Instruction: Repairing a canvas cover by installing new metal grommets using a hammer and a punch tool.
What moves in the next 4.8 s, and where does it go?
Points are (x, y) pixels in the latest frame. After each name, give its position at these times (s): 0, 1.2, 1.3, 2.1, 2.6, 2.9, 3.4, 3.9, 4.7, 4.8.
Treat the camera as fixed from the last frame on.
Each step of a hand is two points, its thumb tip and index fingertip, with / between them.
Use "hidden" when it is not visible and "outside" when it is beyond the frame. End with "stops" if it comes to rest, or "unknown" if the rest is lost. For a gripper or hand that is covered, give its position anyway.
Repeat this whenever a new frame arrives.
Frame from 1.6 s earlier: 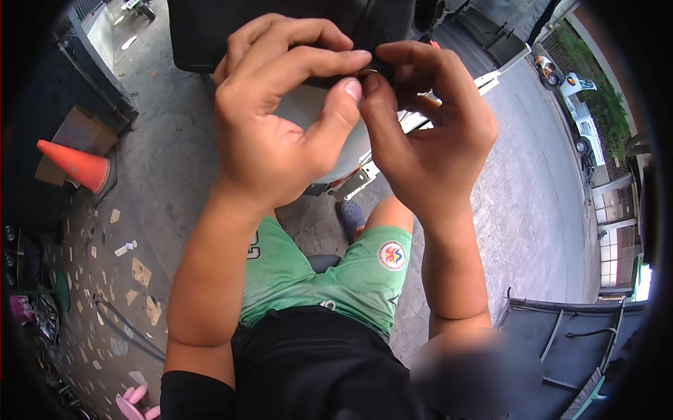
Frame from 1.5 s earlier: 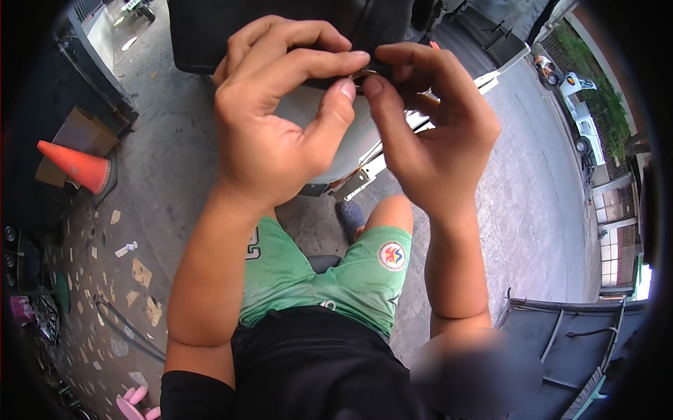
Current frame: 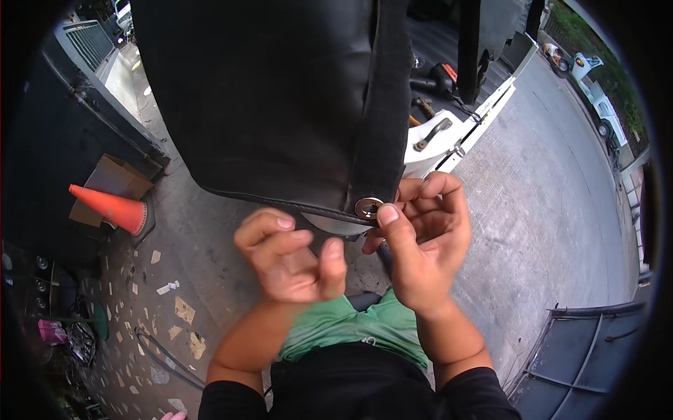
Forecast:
black canvas cover: (289, 105) (293, 121) (290, 122) (283, 112) (290, 104) (287, 107) (276, 108) (348, 63) (346, 29) (332, 29)
metal grommet: (368, 208) (383, 231) (381, 229) (374, 204) (376, 214) (372, 219) (371, 206) (454, 163) (426, 162) (422, 163)
left hand: (332, 241)/(305, 225) (364, 225)/(372, 221) (362, 229)/(370, 226) (356, 213)/(366, 212) (356, 213)/(370, 211) (351, 215)/(369, 209) (358, 202)/(367, 192) (451, 164)/(449, 160) (414, 165)/(411, 149) (413, 171)/(410, 152)
right hand: (382, 207)/(420, 184) (396, 245)/(394, 181) (398, 246)/(392, 181) (382, 222)/(381, 203) (391, 216)/(388, 198) (388, 215)/(392, 205) (391, 203)/(385, 196) (465, 165)/(463, 155) (444, 166)/(431, 151) (430, 167)/(418, 160)

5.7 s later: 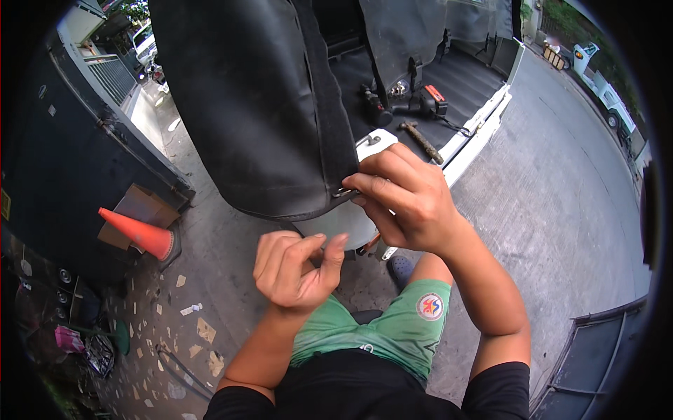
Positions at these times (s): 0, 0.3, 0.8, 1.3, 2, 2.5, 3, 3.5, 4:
black canvas cover: (258, 110) (260, 107) (266, 118) (264, 120) (264, 124) (266, 129) (271, 127) (268, 127) (273, 120)
metal grommet: (343, 192) (342, 187) (341, 177) (340, 171) (338, 175) (344, 172) (345, 172) (345, 169) (349, 162)
left hand: (339, 231)/(322, 232) (332, 193)/(331, 179) (322, 183)/(320, 170) (323, 179)/(324, 164) (323, 190)/(325, 164) (326, 181)/(327, 161) (321, 188)/(326, 162) (317, 179)/(330, 155) (321, 173)/(335, 151)
right hand: (367, 199)/(356, 180) (361, 190)/(361, 178) (357, 172)/(369, 170) (355, 173)/(361, 159) (349, 170)/(364, 160) (354, 171)/(363, 156) (354, 171)/(363, 157) (352, 168)/(365, 153) (356, 166)/(372, 154)

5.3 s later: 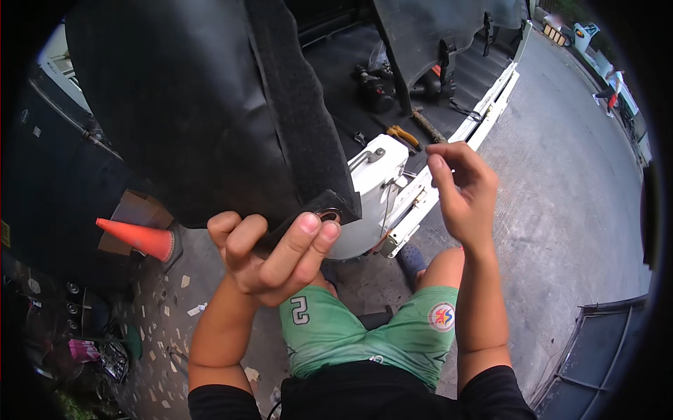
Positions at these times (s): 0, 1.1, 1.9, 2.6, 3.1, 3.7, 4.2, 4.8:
black canvas cover: (210, 115) (196, 96) (190, 112) (203, 105) (212, 119) (218, 126) (222, 129) (222, 131)
metal grommet: (329, 216) (326, 229) (324, 236) (333, 222) (340, 212) stops
ball-peen hammer: (428, 126) (428, 126) (428, 126) (455, 126) (402, 231) (395, 240) (368, 267) (412, 343)
left hand: (322, 225)/(333, 222) (317, 232)/(331, 234) (300, 239)/(312, 241) (316, 216)/(324, 227) (319, 210)/(327, 225) (322, 210)/(333, 226) (317, 211)/(335, 236) (327, 206)/(347, 226)
right hand: (433, 159)/(429, 153) (420, 127)/(419, 121) (393, 190)/(409, 174) (459, 149)/(460, 128) (402, 256)/(417, 216) (392, 255)/(406, 216) (368, 274)/(388, 236) (372, 315)/(380, 304)

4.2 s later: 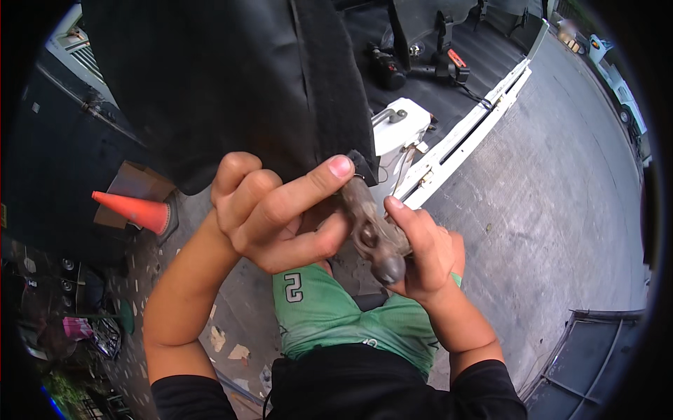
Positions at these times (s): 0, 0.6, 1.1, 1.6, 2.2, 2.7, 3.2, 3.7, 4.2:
ball-peen hammer: (379, 239) (425, 322) (426, 268) (412, 275) (393, 236) (473, 244) (422, 204) (500, 282) (435, 226)
left hand: (326, 177)/(345, 203) (338, 172)/(359, 193) (340, 180)/(347, 201) (331, 182)/(337, 193) (331, 191)/(337, 203) (335, 183)/(345, 193) (325, 186)/(336, 198) (331, 187)/(350, 199) (314, 191)/(345, 200)
right hand: (374, 249)/(400, 208) (378, 292)/(391, 279) (391, 241)/(413, 204) (385, 239)/(389, 196) (381, 229)/(388, 181) (433, 257)/(470, 200) (417, 220)/(450, 166) (445, 280)/(469, 245) (402, 246)/(451, 202)

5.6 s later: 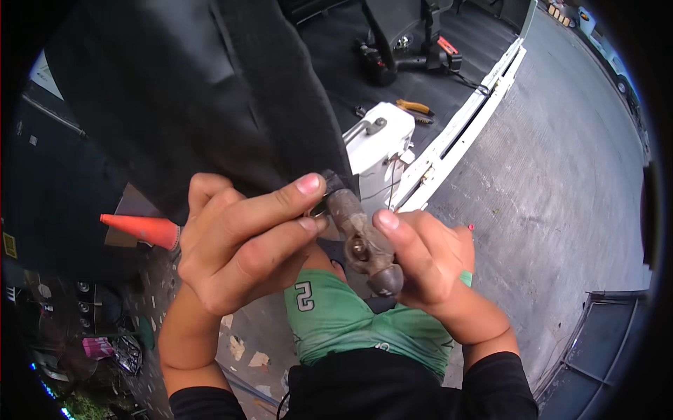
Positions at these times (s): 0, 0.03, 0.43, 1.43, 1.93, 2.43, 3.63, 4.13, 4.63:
black canvas cover: (195, 105) (199, 105) (189, 88) (189, 101) (191, 99) (186, 98) (127, 87) (173, 93) (178, 77)
metal grommet: (319, 211) (318, 215) (322, 199) (329, 188) (328, 191) hidden hidden (307, 190) (318, 183)
ball-peen hammer: (366, 247) (368, 250) (371, 224) (364, 223) (438, 192) (404, 197) (340, 166) (361, 259) (340, 241)
left hand: (309, 213)/(301, 223) (308, 214)/(301, 225) (317, 208)/(301, 200) (291, 195)/(295, 175) (288, 187)/(298, 165) (299, 206)/(307, 183) (296, 173)/(302, 134) (281, 214)/(304, 170) (282, 210)/(327, 151)
right hand: (395, 255)/(391, 227) (389, 249)/(374, 218) (374, 226)/(379, 192) (364, 237)/(369, 194) (340, 209)/(384, 160) (332, 202)/(354, 169) (336, 184)/(326, 134) (343, 281)/(362, 237) (326, 268)/(348, 231)

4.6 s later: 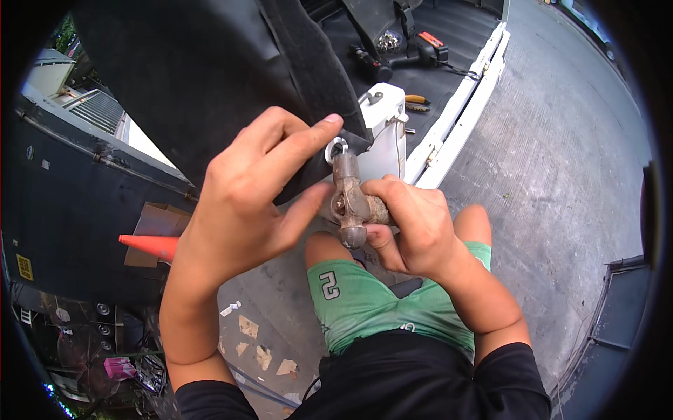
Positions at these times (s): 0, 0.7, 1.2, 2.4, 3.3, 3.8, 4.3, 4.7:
black canvas cover: (216, 73) (217, 76) (220, 80) (217, 75) (208, 30) (201, 35) (210, 71) (215, 75)
metal grommet: (335, 150) (337, 149) (341, 151) (341, 165) (296, 178) (304, 168) (324, 164) (325, 157)
ball-peen hammer: (360, 205) (368, 229) (382, 192) (391, 124) (434, 98) stops
flat metal tool with blue handle: (406, 122) (406, 122) (406, 122) (406, 122) (406, 122) (425, 110) (336, 157) (233, 178)
left hand: (307, 180)/(340, 122) (312, 168)/(327, 128) (324, 173)/(327, 131) (336, 174)/(329, 150) (298, 176)/(291, 153) (306, 174)/(304, 137) (319, 171)/(318, 127) (322, 167)/(320, 132)
right hand: (349, 231)/(365, 193) (346, 254)/(365, 213) (360, 219)/(375, 192) (352, 159)/(353, 155) (391, 132)/(392, 123) (421, 149)/(415, 126) (384, 195)/(378, 167) (378, 181)/(373, 152)

